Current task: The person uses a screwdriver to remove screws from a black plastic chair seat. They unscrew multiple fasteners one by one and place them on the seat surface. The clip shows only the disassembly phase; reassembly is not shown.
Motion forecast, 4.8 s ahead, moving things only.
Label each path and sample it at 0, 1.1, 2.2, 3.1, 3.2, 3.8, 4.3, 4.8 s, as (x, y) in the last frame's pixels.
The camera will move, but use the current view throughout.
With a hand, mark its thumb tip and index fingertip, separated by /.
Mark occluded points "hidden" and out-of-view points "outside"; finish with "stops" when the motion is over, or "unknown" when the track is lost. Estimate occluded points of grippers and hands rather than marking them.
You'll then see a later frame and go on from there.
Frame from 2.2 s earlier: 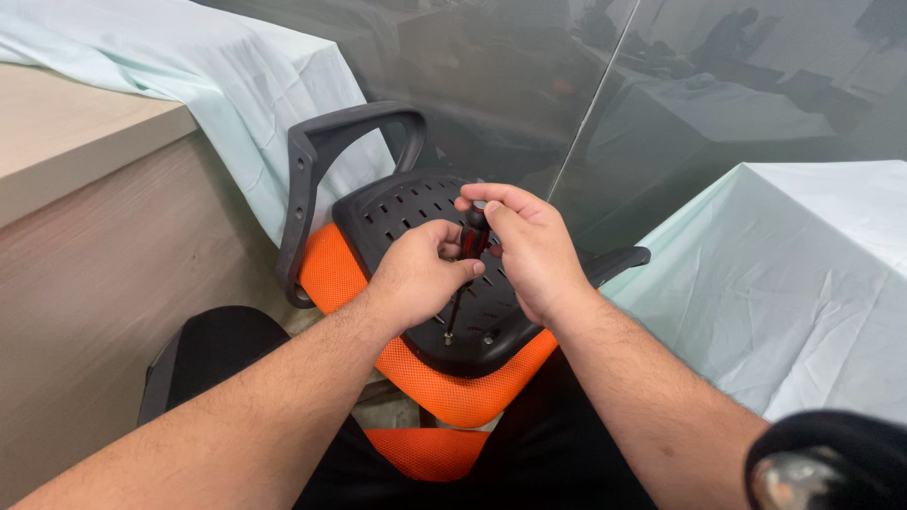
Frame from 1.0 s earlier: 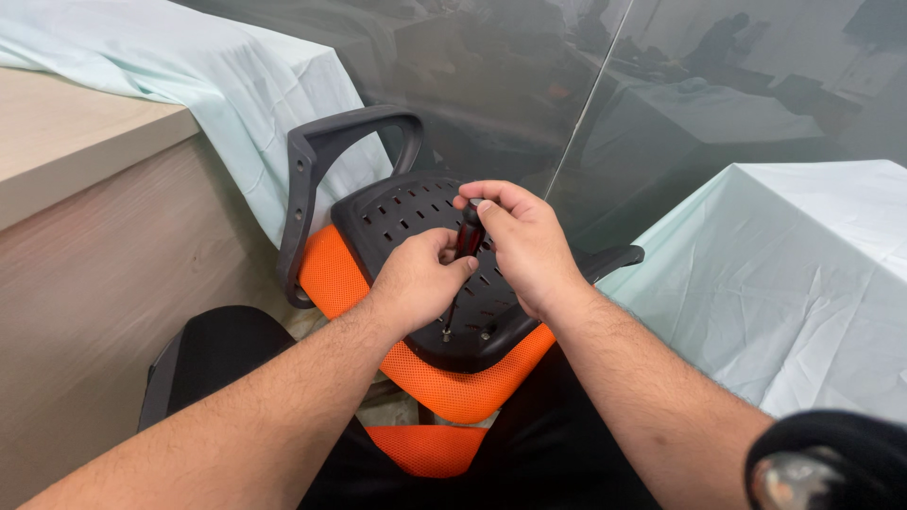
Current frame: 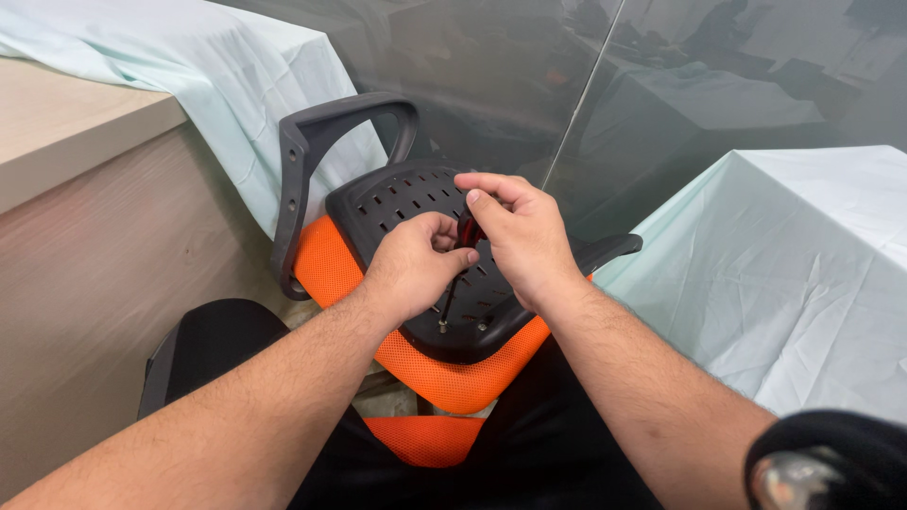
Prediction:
left hand: (472, 257)/(461, 242) (472, 255)/(463, 240) (470, 247)/(466, 235) (479, 258)/(469, 243) (479, 251)/(474, 235) (477, 260)/(466, 241) (482, 247)/(483, 233) (482, 265)/(468, 248)
right hand: (476, 194)/(458, 183) (483, 189)/(463, 179) (489, 189)/(467, 176) (482, 191)/(467, 178) (488, 193)/(473, 172) (478, 203)/(462, 181) (495, 193)/(474, 173) (484, 194)/(466, 178)

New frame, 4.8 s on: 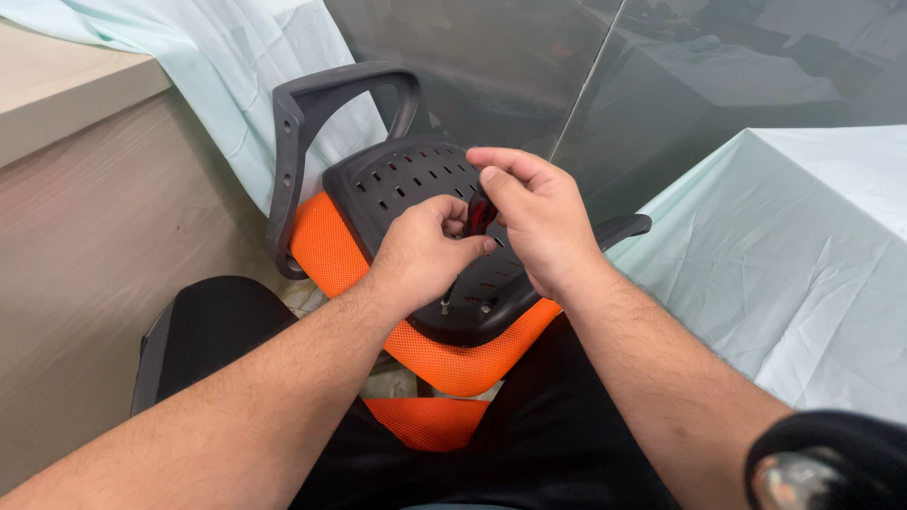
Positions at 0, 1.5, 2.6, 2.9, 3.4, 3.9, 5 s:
left hand: (486, 249)/(471, 231) (478, 263)/(462, 237) (439, 306)/(432, 313) (444, 301)/(436, 298) (472, 238)/(469, 226) (472, 243)/(472, 229) (488, 235)/(478, 225)
right hand: (489, 175)/(470, 158) (473, 173)/(460, 154) (471, 184)/(457, 154) (471, 180)/(459, 152) (469, 174)/(455, 158) (469, 184)/(455, 153) (491, 170)/(470, 155)

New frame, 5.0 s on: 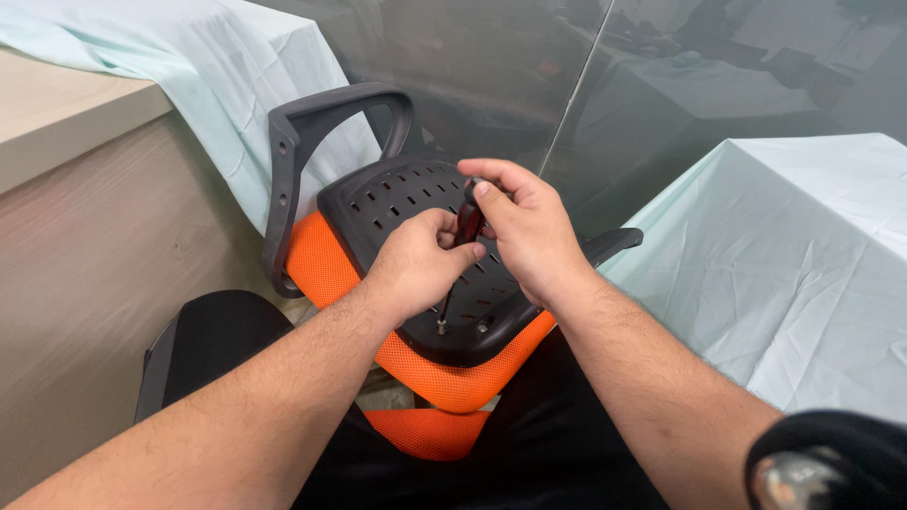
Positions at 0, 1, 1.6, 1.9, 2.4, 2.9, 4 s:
left hand: (479, 248)/(471, 238) (478, 258)/(466, 239) (476, 243)/(471, 231) (479, 246)/(472, 230) (481, 254)/(470, 238) (435, 326)/(440, 320) (446, 323)/(451, 317)

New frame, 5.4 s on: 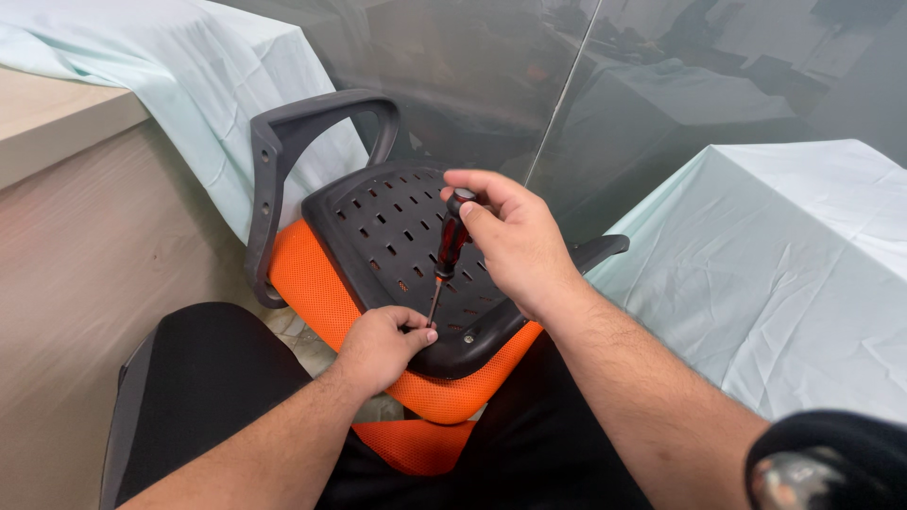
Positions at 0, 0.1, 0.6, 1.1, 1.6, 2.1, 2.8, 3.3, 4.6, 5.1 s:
left hand: (430, 338)/(427, 335) (434, 330)/(437, 325) (431, 333)/(431, 331) (430, 331)/(429, 327) (430, 325)/(434, 324) (433, 331)/(433, 326) (436, 331)/(437, 327) (432, 333)/(431, 331) (434, 324)/(437, 320) (431, 330)/(428, 324)

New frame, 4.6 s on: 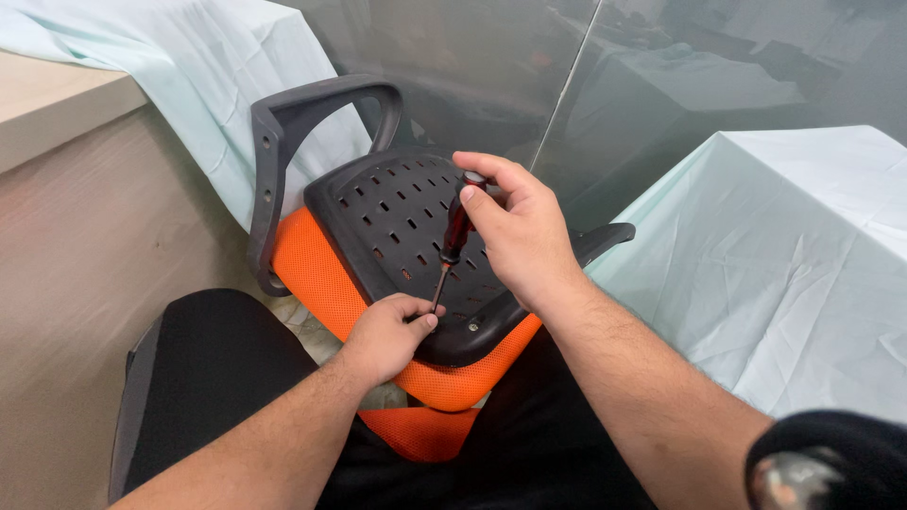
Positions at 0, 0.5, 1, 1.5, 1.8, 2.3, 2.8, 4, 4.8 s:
left hand: (438, 316)/(441, 312) (435, 321)/(432, 316) (438, 324)/(434, 321) (439, 320)/(439, 315) (440, 319)/(438, 311) (439, 319)/(438, 316) (438, 324)/(434, 319) stops
right hand: (469, 194)/(458, 165) (471, 192)/(460, 152) (474, 194)/(453, 161) (464, 194)/(458, 158) (473, 195)/(457, 157) (460, 191)/(453, 160) (464, 194)/(453, 168) (469, 204)/(464, 173) (462, 214)/(459, 163)

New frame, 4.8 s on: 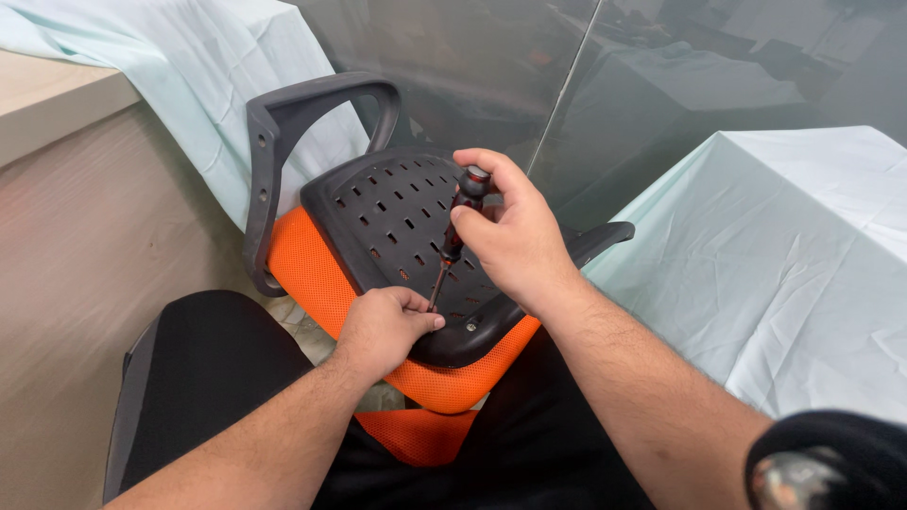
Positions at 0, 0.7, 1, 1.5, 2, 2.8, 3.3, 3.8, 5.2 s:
red and black screwdriver: (455, 232) (459, 232) (461, 232) (471, 234) (457, 233) (466, 228) (494, 233) (480, 251) (500, 221)
left hand: (440, 324)/(429, 322) (434, 325)/(420, 321) (435, 322)/(429, 317) (438, 318)/(438, 311) (448, 322)/(415, 326) (444, 308)/(417, 322) (441, 306)/(414, 331) (402, 302)/(393, 319) (446, 296)/(454, 288)
right hand: (461, 213)/(457, 161) (469, 211)/(456, 156) (466, 217)/(465, 151) (480, 218)/(496, 159) (463, 217)/(464, 155) (470, 198)/(480, 143) (504, 198)/(516, 161) (489, 221)/(497, 187) (513, 175)/(529, 139)

